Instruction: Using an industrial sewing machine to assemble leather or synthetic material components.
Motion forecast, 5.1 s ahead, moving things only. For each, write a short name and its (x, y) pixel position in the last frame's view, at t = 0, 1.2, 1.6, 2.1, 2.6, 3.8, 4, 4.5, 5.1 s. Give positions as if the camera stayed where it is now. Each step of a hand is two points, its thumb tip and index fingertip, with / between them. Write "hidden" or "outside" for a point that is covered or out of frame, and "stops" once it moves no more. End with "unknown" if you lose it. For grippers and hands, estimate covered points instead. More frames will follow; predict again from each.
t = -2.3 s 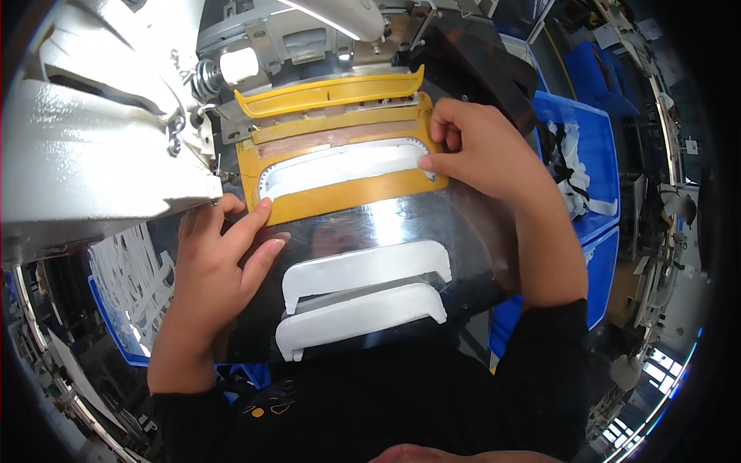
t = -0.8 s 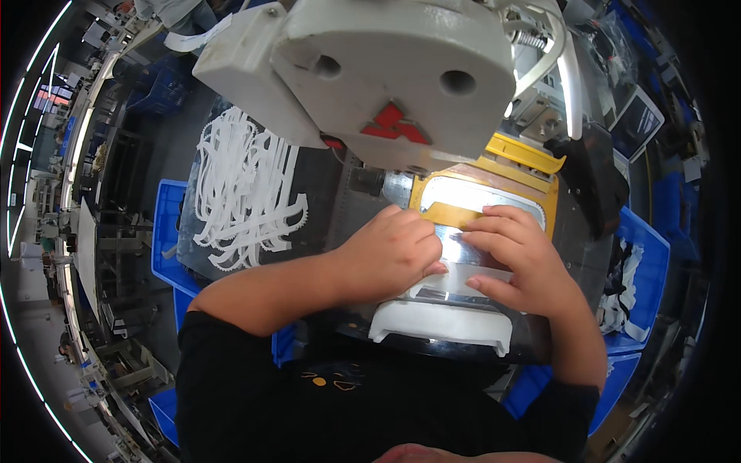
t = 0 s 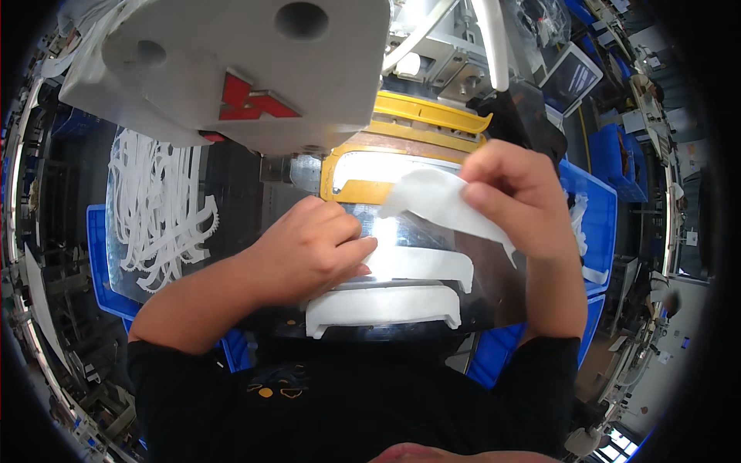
white curved fabric piece: (446, 203) (395, 170) (409, 170) (404, 172) (404, 171) (410, 170) (408, 171) (348, 167) hidden
dark striped fabric piece: hidden hidden hidden hidden hidden (522, 141) (526, 135) (406, 170) (383, 170)
left hand: (355, 271)/(366, 248) (326, 216)/(332, 191) (332, 217)/(342, 177) (325, 220)/(334, 178) (324, 221)/(330, 180) (332, 232)/(331, 180) (331, 233)/(331, 181) (327, 217)/(326, 186) (330, 222)/(339, 183)
right hand: (459, 191)/(455, 182) (406, 170)/(426, 153) (463, 185)/(479, 195) (470, 201)/(476, 193) (469, 208)/(459, 193) (512, 105)/(521, 96) (525, 101)/(529, 95) (413, 157)/(412, 157) (371, 162)/(382, 157)

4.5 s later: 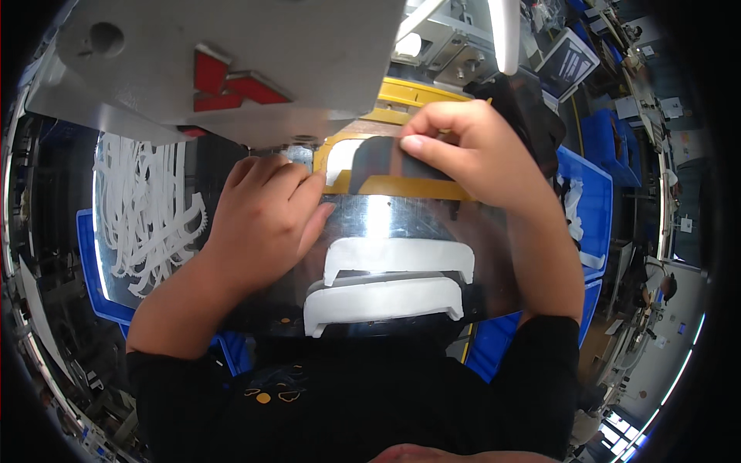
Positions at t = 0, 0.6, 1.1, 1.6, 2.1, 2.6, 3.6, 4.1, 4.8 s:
yellow hinged sewing template: (399, 145) (399, 145) (399, 145) (399, 145) (399, 145) (399, 145) (399, 145) (400, 157) (330, 156)
dark striped fabric piece: (403, 160) (378, 159) (383, 159) (399, 162) (397, 163) (395, 164) (395, 162) (400, 167) hidden
left hand: (320, 210)/(319, 178) (324, 215)/(332, 174) (323, 213)/(331, 176) (318, 210)/(328, 175) (327, 227)/(333, 171) (324, 231)/(330, 171) (317, 238)/(311, 181) (323, 231)/(318, 187) (336, 240)/(329, 177)
right hand: (410, 146)/(409, 145) (365, 151)/(377, 145) (363, 154)/(384, 147) (437, 173)/(466, 173) (456, 170)/(472, 177) (454, 169)/(473, 177) (480, 211)/(472, 194) (526, 128)/(510, 135) (418, 223)/(405, 192)

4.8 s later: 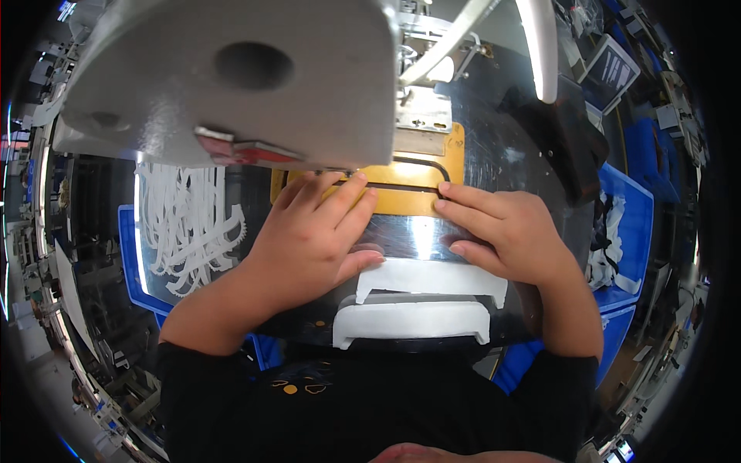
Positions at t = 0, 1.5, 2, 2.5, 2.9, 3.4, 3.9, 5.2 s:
yellow hinged sewing template: (373, 171) (411, 177) (428, 167) (432, 159) (426, 161) (425, 163) (413, 161) (353, 151)
left hand: (375, 257)/(371, 195) (400, 282)/(407, 207) (393, 279)/(395, 208) (375, 250)/(364, 181) (369, 239)/(354, 175) (368, 238)/(353, 174) (359, 228)/(350, 167) (341, 246)/(343, 171)
right hand: (457, 244)/(446, 212) (455, 244)/(446, 209) (469, 218)/(463, 181) (471, 204)/(463, 163) (470, 205)/(461, 166) (466, 210)/(457, 172) (460, 211)/(450, 180) unknown

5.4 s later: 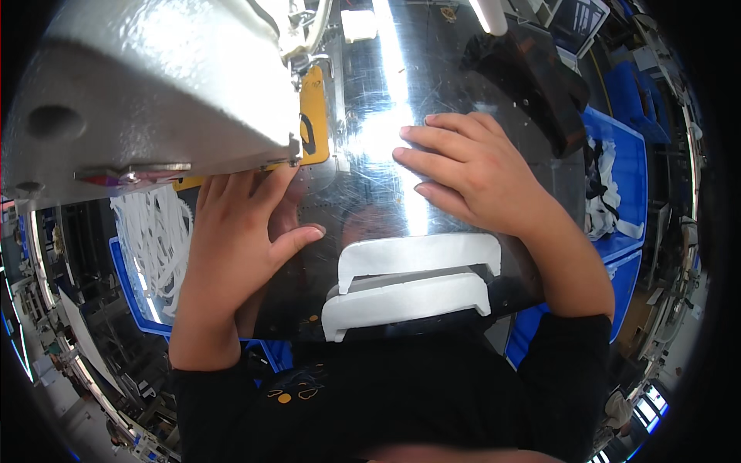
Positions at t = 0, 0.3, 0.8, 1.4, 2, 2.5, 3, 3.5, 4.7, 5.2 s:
yellow hinged sewing template: (308, 130) (308, 122) (305, 123) (304, 130) (271, 172) (305, 150) (303, 157) (341, 143) (406, 131) (406, 131)
left hand: (310, 234)/(293, 155) (304, 227)/(284, 148) (307, 238)/(285, 147) (309, 248)/(282, 166) (327, 282)/(304, 192) (356, 281)/(347, 190) (341, 274)/(318, 192) (342, 270)/(336, 197) (337, 243)/(325, 189) unknown

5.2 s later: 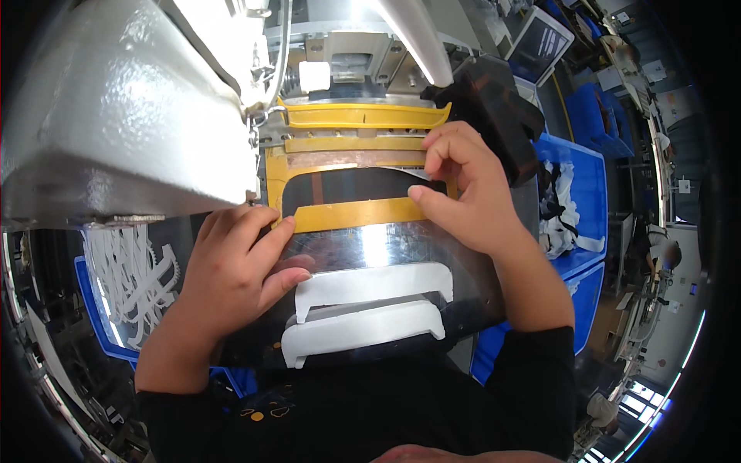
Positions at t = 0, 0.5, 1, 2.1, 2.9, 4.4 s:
dark striped fabric piece: (359, 185) (361, 184) (363, 183) (61, 261) hidden hidden
white notched strip: hidden hidden hidden hidden (81, 258) (362, 170)
right hand: (414, 197)/(434, 179) (426, 186)/(435, 164) (422, 182)/(428, 165) (442, 172)/(443, 180) (422, 185)/(422, 188) (423, 189)/(452, 203)

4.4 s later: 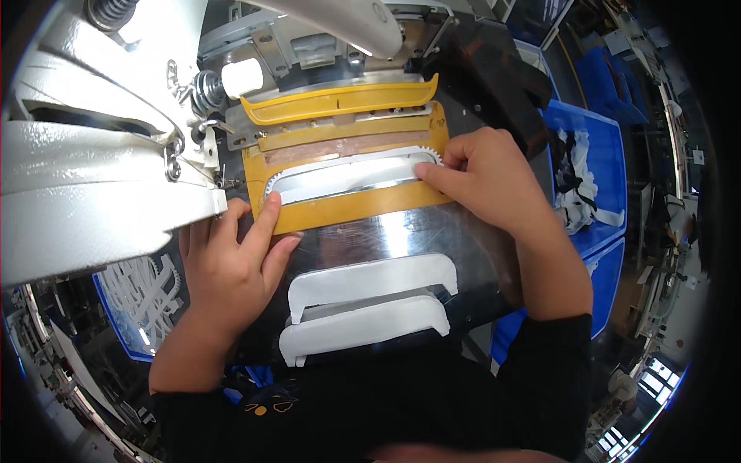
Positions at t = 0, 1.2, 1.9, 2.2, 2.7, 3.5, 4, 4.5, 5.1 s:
left hand: (287, 242)/(273, 203) (285, 255)/(268, 208) (281, 253)/(271, 212) (366, 252)/(361, 196) (358, 245)/(349, 187) (374, 257)/(351, 185) (355, 252)/(338, 197) (311, 279)/(296, 273) (330, 298)/(323, 286)
right hand: (420, 173)/(455, 185) (432, 176)/(469, 179) (441, 176)/(429, 176) (441, 176)/(425, 172) (445, 185)/(424, 178) (390, 200)/(369, 171) (378, 191)/(363, 164) (373, 209)/(368, 190) (389, 300)/(381, 281)

